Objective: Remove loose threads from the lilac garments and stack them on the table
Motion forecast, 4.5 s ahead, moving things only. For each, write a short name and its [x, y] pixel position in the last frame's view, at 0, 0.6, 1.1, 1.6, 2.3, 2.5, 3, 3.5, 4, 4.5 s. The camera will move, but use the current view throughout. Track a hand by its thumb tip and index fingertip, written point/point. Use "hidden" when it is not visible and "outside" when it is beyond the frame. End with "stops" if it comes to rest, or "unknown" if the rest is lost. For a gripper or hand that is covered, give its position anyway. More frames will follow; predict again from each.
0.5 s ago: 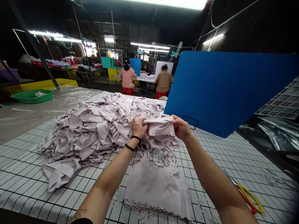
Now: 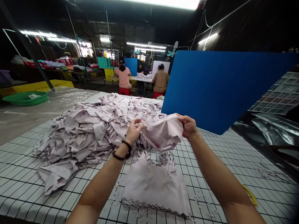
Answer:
lilac camisole with scalloped hem: [162, 132] [159, 133] [156, 135] [146, 143] [149, 139] [148, 141] [158, 134] [158, 174] [157, 183] [160, 184]
left hand: [143, 124]/[140, 121] [157, 135]/[155, 129] [134, 126]/[138, 124] [149, 124]/[150, 127] [143, 120]/[143, 119] [138, 122]/[139, 121] [138, 123]/[140, 122] [135, 174]/[138, 172] [132, 185]/[134, 181] [142, 186]/[148, 180]
right hand: [179, 119]/[177, 118] [165, 118]/[159, 119] [172, 125]/[169, 123] [150, 138]/[154, 137] [160, 137]/[160, 136] [162, 141]/[163, 140] [181, 127]/[180, 125] [186, 186]/[181, 184] [189, 208]/[184, 202] [180, 181]/[182, 178]

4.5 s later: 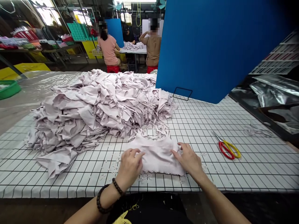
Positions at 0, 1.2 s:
lilac camisole with scalloped hem: [156, 156] [151, 152]
left hand: [140, 160]/[145, 154] [169, 158]/[174, 151]
right hand: [175, 150]/[178, 147] [163, 123]/[164, 125]

